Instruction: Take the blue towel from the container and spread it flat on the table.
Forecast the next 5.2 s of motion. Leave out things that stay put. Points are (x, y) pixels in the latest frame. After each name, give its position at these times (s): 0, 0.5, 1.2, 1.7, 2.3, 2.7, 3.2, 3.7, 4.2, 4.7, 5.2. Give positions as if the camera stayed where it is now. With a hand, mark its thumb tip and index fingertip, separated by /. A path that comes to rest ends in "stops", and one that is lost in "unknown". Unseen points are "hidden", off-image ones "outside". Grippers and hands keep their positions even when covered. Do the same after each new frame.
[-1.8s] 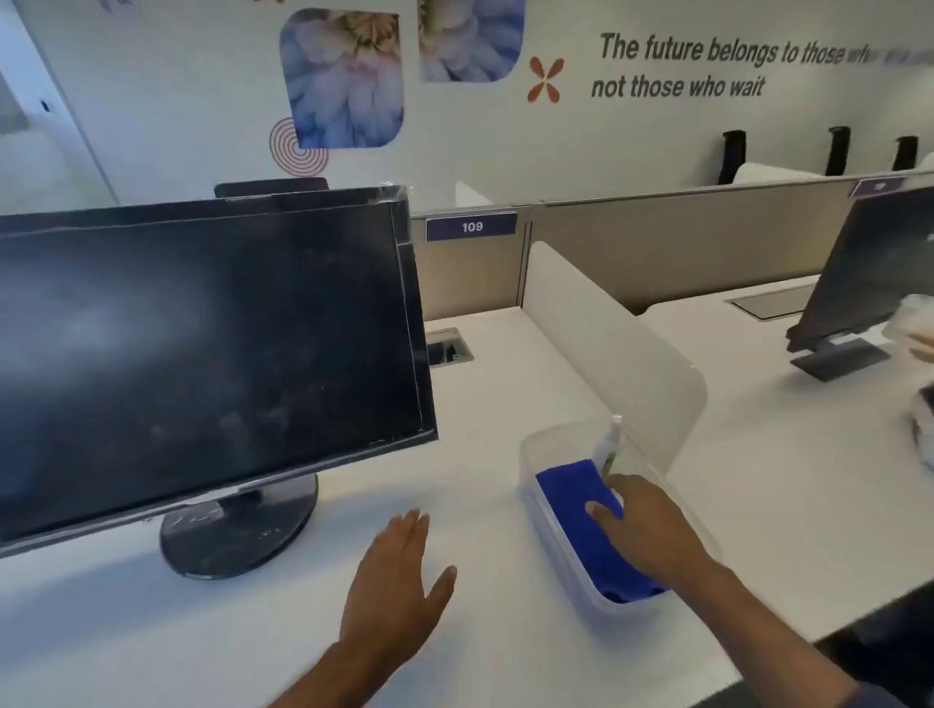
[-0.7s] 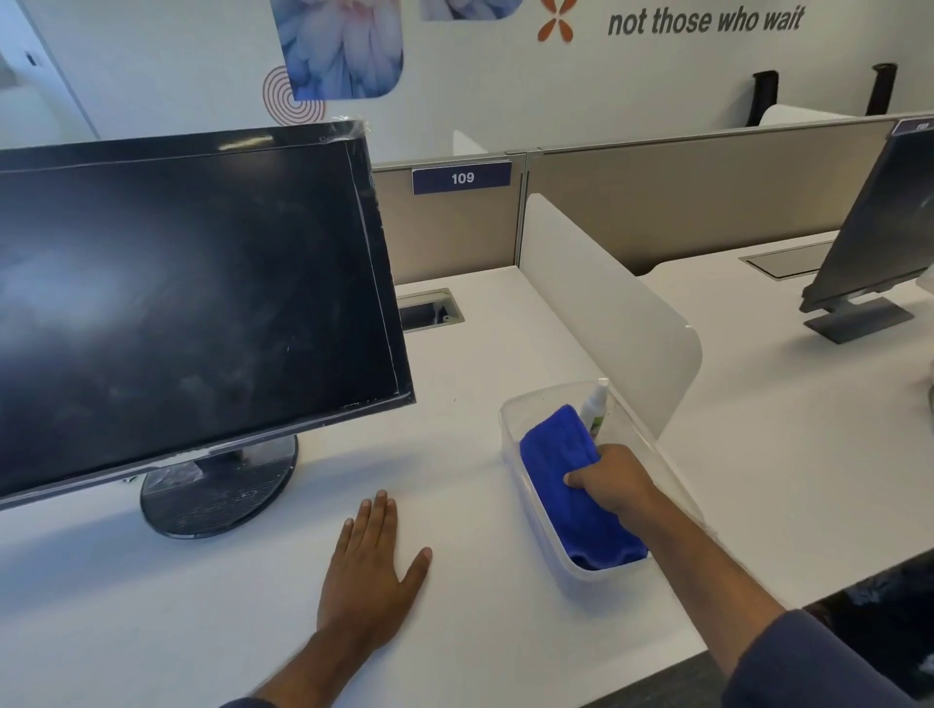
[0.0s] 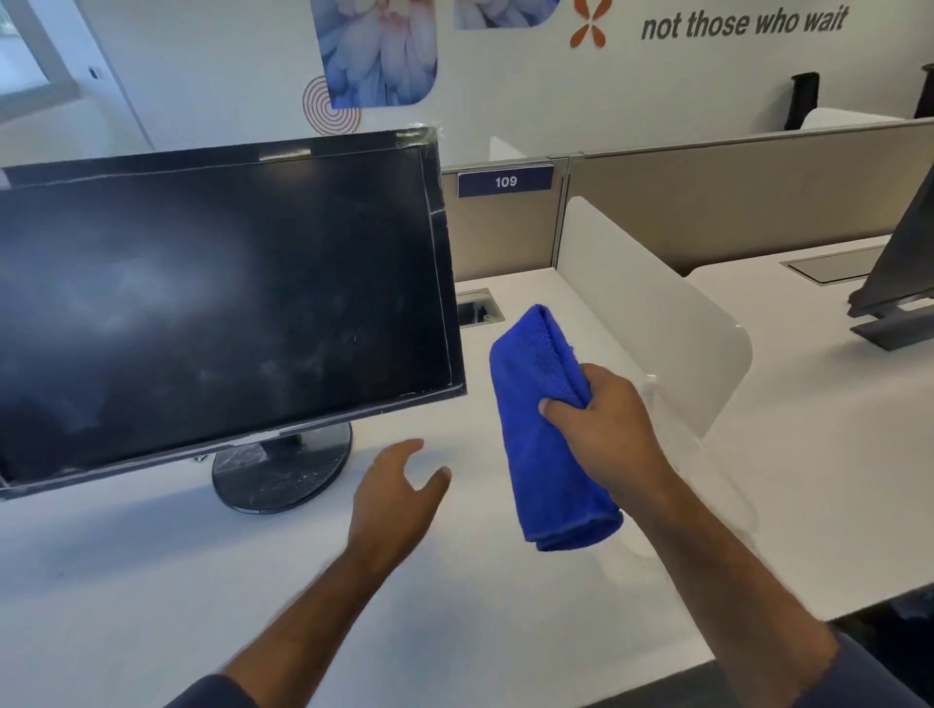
blue towel: (547, 435) (382, 537) (328, 574) (342, 557) (362, 584) (357, 575) (352, 584) (340, 582) (327, 550) (349, 535) (378, 505)
left hand: (443, 465)/(417, 436) (354, 474)/(366, 469) (301, 503)/(336, 506) (268, 521)/(297, 520) (288, 562)/(271, 545) (330, 677)/(337, 603) (283, 666)/(315, 613) (285, 581)/(298, 573) (299, 576)/(266, 566) (239, 597)/(230, 593) (288, 587)/(270, 596)
right hand: (546, 391)/(552, 395) (348, 506)/(365, 466) (315, 524)/(326, 484) (423, 505)/(407, 476) (425, 531)/(418, 501) (368, 655)/(357, 592) (377, 609)/(380, 615) (301, 665)/(331, 569) (332, 434)/(326, 449) (389, 359)/(375, 369) (367, 338)/(349, 341)

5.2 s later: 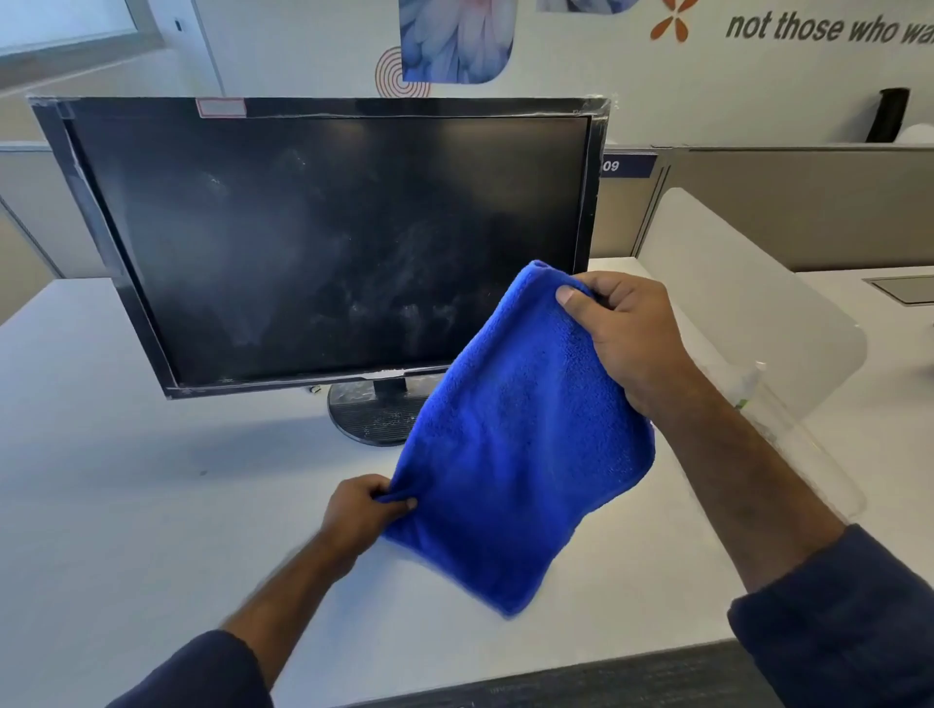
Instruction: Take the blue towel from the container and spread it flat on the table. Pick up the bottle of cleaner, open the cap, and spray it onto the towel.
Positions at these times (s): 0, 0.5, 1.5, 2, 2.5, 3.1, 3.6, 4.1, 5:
blue towel: (518, 441) (474, 419) (496, 529) (501, 514) stops
small white spray bottle: (746, 390) (746, 390) (746, 390) (746, 390) (746, 390) hidden hidden (602, 434) (516, 471)
small clear bottle cap: (759, 368) (759, 368) (759, 368) (759, 368) (759, 368) hidden hidden hidden (542, 440)
left hand: (412, 507)/(398, 512) (300, 411)/(313, 398) (444, 506)/(417, 468) (450, 499)/(416, 453) (450, 499)/(416, 453) (451, 498)/(417, 452) (451, 497)/(416, 450) (450, 497)/(414, 452) (535, 487)/(529, 459)
right hand: (563, 282)/(549, 282) (632, 349)/(621, 356) (557, 493)/(577, 458) (553, 480)/(575, 436) (639, 388)/(643, 374) (740, 387)/(747, 375) (704, 355)/(708, 344) (600, 407)/(614, 384) (517, 442)/(540, 445)

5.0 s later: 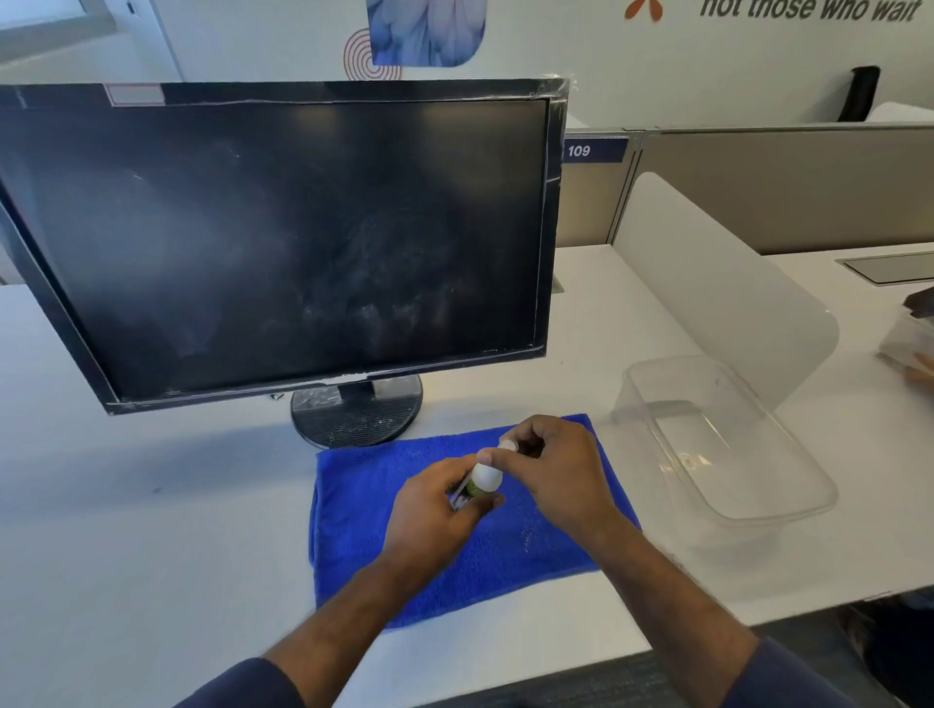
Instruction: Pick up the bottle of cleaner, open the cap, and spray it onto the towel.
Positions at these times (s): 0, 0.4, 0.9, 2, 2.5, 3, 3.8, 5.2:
small white spray bottle: (479, 482) (476, 480) (461, 457) (464, 433) (463, 443) (452, 452) (482, 461) hidden
small clear bottle cap: (506, 447) (504, 435) (560, 401) hidden hidden (550, 381) stops
left hand: (502, 495)/(496, 465) (491, 498)/(492, 475) (475, 475)/(468, 440) (478, 452)/(470, 426) (481, 452)/(464, 419) (484, 457)/(458, 438) (503, 512)/(477, 482) (388, 501)/(367, 465)
right hand: (481, 450)/(504, 452) (498, 432)/(502, 438) (556, 409)/(556, 393) (560, 369)/(580, 359) (510, 386)/(500, 378) (467, 421)/(474, 406) (464, 454)/(512, 389) (590, 482)/(603, 430)

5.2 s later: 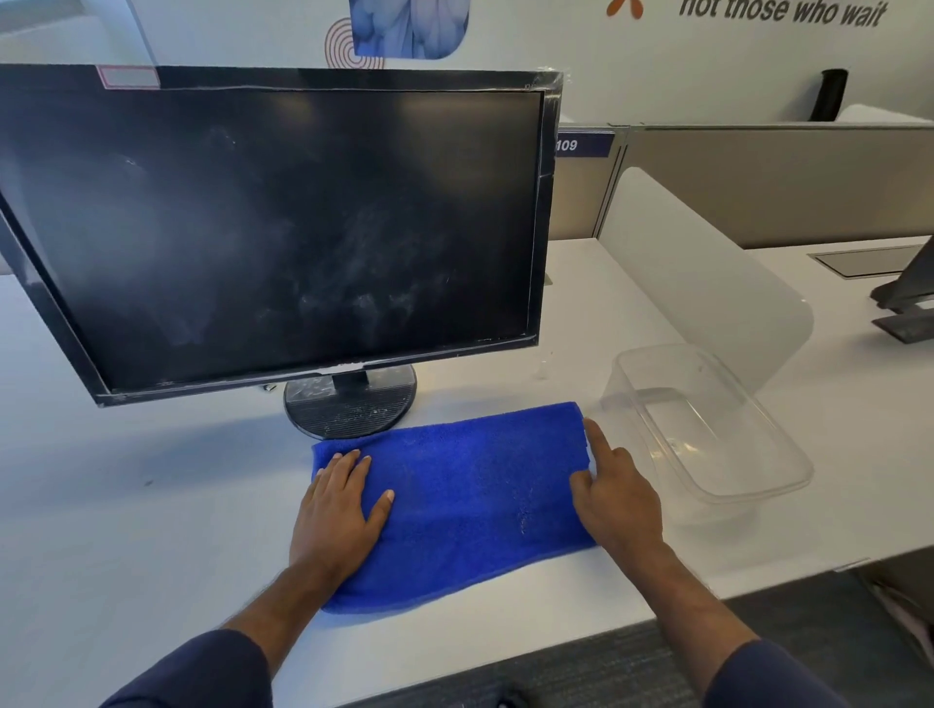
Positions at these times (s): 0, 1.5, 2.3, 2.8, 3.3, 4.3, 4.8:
small white spray bottle: hidden (565, 491) (619, 515) (633, 514) (612, 487) (600, 414) (583, 346)
left hand: (386, 488)/(364, 454) (387, 488)/(365, 454) (386, 489)/(362, 453) (387, 489)/(363, 453) (405, 478)/(380, 444) (411, 475)/(384, 435) (412, 474)/(385, 433)
right hand: (583, 465)/(595, 416) (553, 498)/(552, 453) (601, 519)/(612, 468) (612, 516)/(628, 466) (598, 499)/(596, 444) (591, 426)/(597, 391) (568, 340)/(575, 328)

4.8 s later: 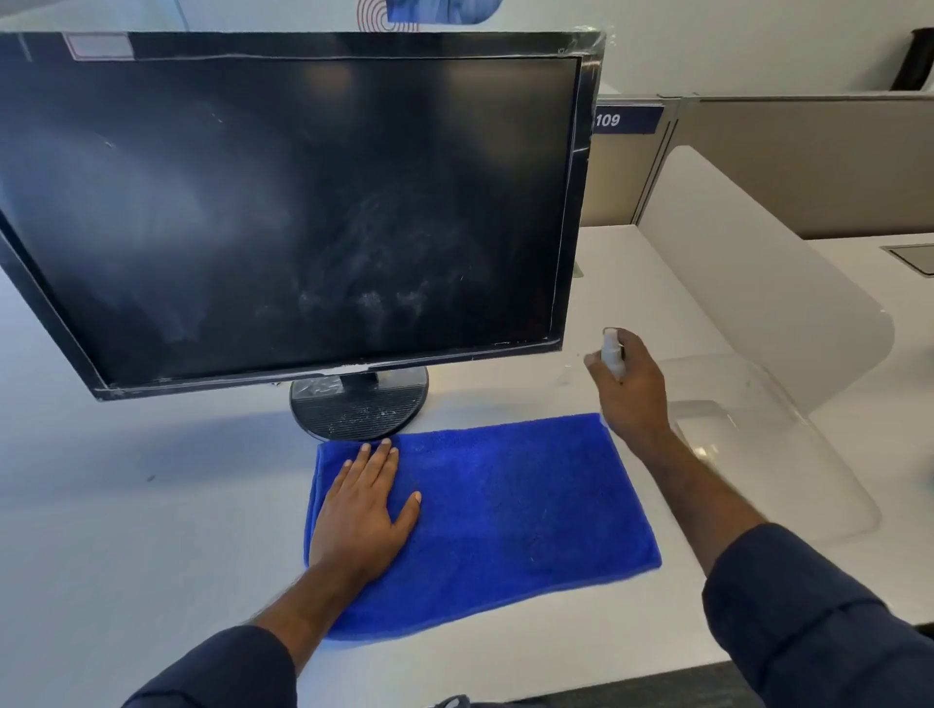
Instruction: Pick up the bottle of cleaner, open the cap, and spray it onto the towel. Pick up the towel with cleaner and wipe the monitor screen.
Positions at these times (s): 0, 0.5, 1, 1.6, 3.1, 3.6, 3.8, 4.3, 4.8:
blue towel: (479, 521) (479, 521) (479, 521) (479, 521) (477, 521) (471, 517) (469, 508) (471, 487) (466, 510)
small white spray bottle: (611, 358) (603, 338) (604, 354) stops
left hand: (416, 487)/(391, 438) (415, 487)/(391, 438) (416, 485)/(391, 437) (414, 487)/(389, 436) (464, 462)/(454, 430) (468, 467)/(465, 475) (473, 451)/(477, 465) (445, 431)/(469, 446) (390, 397)/(388, 411)
right hand: (595, 349)/(604, 334) (590, 322)/(604, 314) (589, 336)/(618, 323) (610, 315)/(640, 293) (503, 593)/(505, 612) (481, 550)/(490, 557) (485, 542)/(488, 547) (524, 483)/(519, 464) (531, 471)/(528, 453)

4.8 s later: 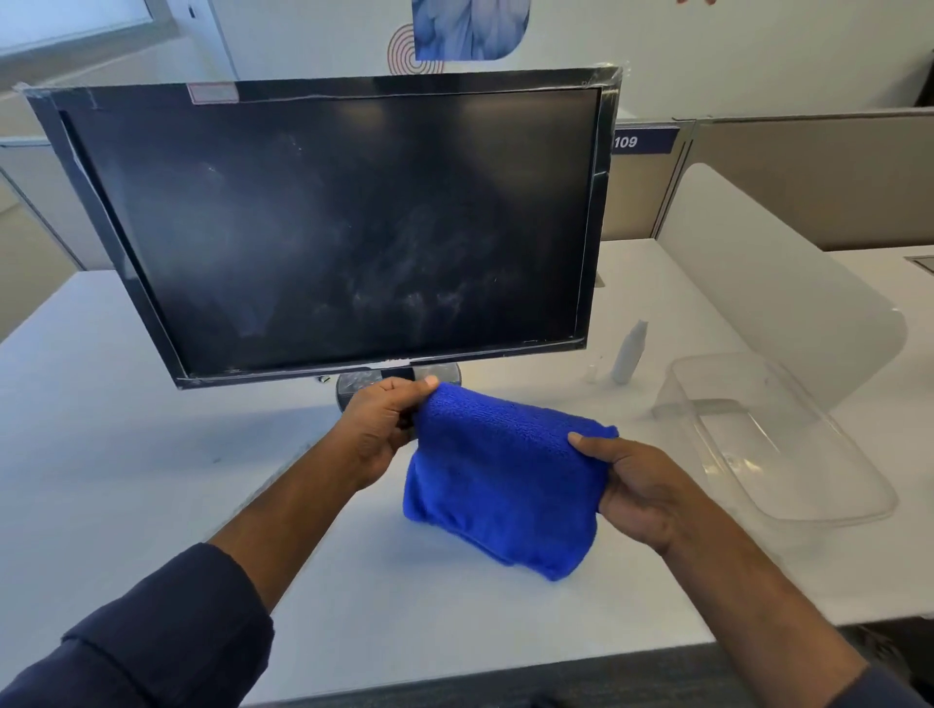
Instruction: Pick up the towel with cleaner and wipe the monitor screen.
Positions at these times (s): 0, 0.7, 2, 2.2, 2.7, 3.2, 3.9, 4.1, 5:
blue towel: (504, 479) (519, 450) (496, 346) (526, 337) (536, 345) (507, 251) (331, 179) (306, 180) (249, 201)
left hand: (435, 381)/(433, 393) (431, 414)/(433, 382) (434, 324)/(453, 293) (465, 315)/(500, 297) (522, 376)/(556, 363) (330, 313)/(294, 275) (106, 136)/(51, 54) (92, 143)/(75, 71) (98, 174)/(86, 81)
right hand: (562, 446)/(558, 434) (548, 433)/(558, 375) (533, 350)/(549, 335) (555, 301)/(556, 317) (575, 300)/(506, 332) (516, 215)/(493, 213) (290, 173)/(324, 123) (249, 201)/(281, 139) (217, 224)/(206, 158)

